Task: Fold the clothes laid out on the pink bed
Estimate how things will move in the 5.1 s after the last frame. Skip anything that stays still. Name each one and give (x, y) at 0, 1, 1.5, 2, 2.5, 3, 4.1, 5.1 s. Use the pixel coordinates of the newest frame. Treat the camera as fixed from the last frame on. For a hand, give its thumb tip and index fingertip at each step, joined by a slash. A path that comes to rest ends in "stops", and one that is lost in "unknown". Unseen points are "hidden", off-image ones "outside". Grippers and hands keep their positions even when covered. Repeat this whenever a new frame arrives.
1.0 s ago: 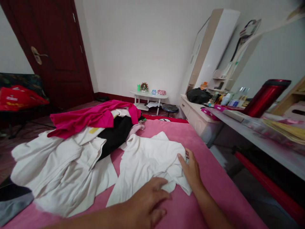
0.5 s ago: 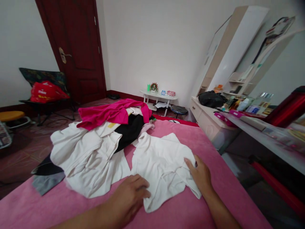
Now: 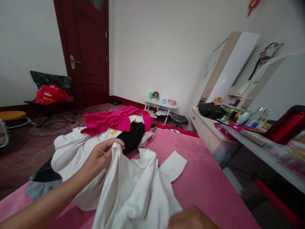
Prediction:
white long-sleeved shirt: (139, 194) (184, 176) (184, 186) (179, 152) (170, 154) (171, 155) (156, 181) (163, 181)
left hand: (121, 148)/(124, 145) (149, 219)/(155, 177) (114, 206)/(137, 191) (152, 147)/(156, 138) (155, 172)/(158, 163) (155, 175)/(159, 166) (150, 154)/(151, 148) (136, 139)/(138, 135)
right hand: (171, 216)/(171, 218) (209, 148)/(201, 143) (214, 169)/(216, 166) (202, 148)/(216, 142) (184, 161)/(187, 149) (185, 161)/(183, 159) unknown

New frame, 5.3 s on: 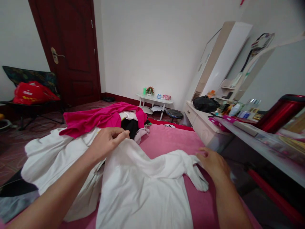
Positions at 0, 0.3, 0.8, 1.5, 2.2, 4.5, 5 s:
white long-sleeved shirt: (145, 190) (146, 192) (146, 194) (157, 182) (153, 180) (151, 217) (171, 165)
left hand: (128, 134)/(127, 138) (138, 145)/(137, 150) (132, 163)/(136, 157) (155, 159)/(158, 150) (123, 157)/(130, 149) unknown
right hand: (198, 152)/(199, 150) (176, 151)/(179, 143) (178, 168)/(180, 171) (177, 158)/(179, 150) (176, 159)/(175, 153) (242, 159)/(243, 160) (195, 165)/(192, 160)

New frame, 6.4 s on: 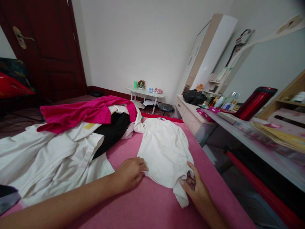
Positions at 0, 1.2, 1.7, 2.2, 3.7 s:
white long-sleeved shirt: (164, 153) (161, 140) (173, 139) (160, 178) (156, 172)
left hand: (143, 173)/(147, 174) (131, 151)/(128, 154) (108, 121)/(109, 127) outside/(131, 218) (148, 136)/(146, 125)
right hand: (184, 180)/(187, 163) (186, 146)/(187, 146) (232, 143)/(234, 138) (196, 161)/(193, 157) (174, 136)/(178, 130)

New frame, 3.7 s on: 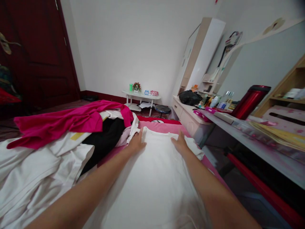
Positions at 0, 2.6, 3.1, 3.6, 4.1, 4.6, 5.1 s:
white long-sleeved shirt: (155, 181) (152, 197) (143, 174) (132, 167) (145, 172) (164, 167) (167, 166)
left hand: (145, 141)/(143, 130) (105, 191)/(113, 174) (110, 199)/(120, 192) (106, 181)/(108, 166) (110, 186)/(117, 184) (160, 216)/(165, 215) (147, 185)/(149, 162)
right hand: (172, 140)/(176, 133) outside (135, 126)/(137, 122) unknown

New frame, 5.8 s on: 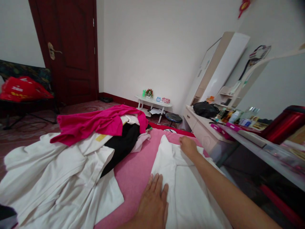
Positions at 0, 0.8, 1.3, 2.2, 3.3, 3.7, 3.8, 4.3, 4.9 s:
white long-sleeved shirt: (183, 184) (181, 180) (180, 181) (188, 181) (190, 194) (190, 196) (191, 198) (191, 210) (189, 205)
left hand: (170, 204)/(169, 185) (170, 205)/(169, 185) (170, 204)/(169, 185) outside (175, 215)/(177, 194) stops
right hand: (183, 143)/(180, 144) (167, 152)/(169, 151) (168, 141)/(168, 136) (161, 175)/(160, 162) unknown

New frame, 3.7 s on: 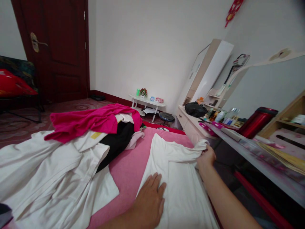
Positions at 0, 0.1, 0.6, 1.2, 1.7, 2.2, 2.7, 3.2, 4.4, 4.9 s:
white long-sleeved shirt: (179, 184) (179, 186) (179, 196) (178, 193) (177, 192) (176, 190) (177, 191) (178, 194) (173, 188) (174, 186)
left hand: (165, 200)/(168, 184) (165, 200)/(168, 184) (164, 201)/(168, 185) (164, 201)/(168, 186) (164, 200)/(167, 185) (164, 200)/(168, 186) (164, 200)/(167, 186) (163, 200)/(167, 186) (165, 157)/(163, 149) (168, 139)/(167, 139)

